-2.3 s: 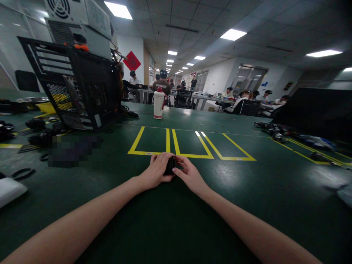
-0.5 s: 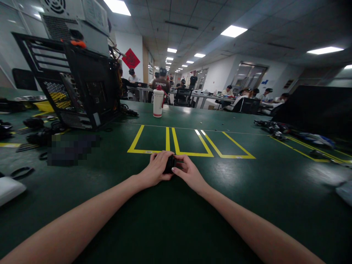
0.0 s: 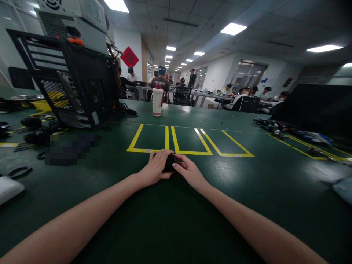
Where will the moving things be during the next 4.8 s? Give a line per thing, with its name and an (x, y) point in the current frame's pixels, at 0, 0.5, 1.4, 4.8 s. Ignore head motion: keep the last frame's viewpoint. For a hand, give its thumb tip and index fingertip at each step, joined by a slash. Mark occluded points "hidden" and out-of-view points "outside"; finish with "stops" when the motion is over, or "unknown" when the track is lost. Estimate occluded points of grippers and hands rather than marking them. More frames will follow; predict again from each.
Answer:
black computer mouse: (168, 163) (169, 163) (168, 163) (128, 228)
left hand: (171, 172)/(175, 155) (171, 172)/(175, 155) (171, 172)/(175, 155) (133, 226)/(149, 205)
right hand: (175, 165)/(173, 156) (175, 166)/(173, 156) (175, 167)/(176, 160) (157, 221)/(155, 206)

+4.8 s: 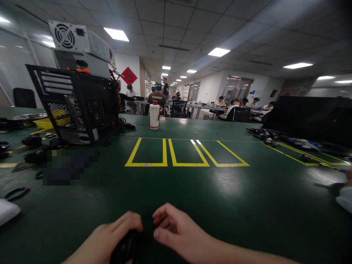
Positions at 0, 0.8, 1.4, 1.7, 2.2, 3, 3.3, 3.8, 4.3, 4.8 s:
black computer mouse: (125, 247) (172, 173) stops
left hand: (131, 245)/(147, 221) (177, 184)/(177, 162) (175, 185)/(178, 164) stops
right hand: (155, 237)/(153, 221) (176, 177)/(175, 166) (176, 176)/(175, 167) (176, 178)/(175, 168) (177, 175)/(175, 169) (177, 175)/(175, 168) (176, 178)/(175, 169) (177, 175)/(175, 167) (177, 175)/(176, 169) (176, 177)/(176, 170)

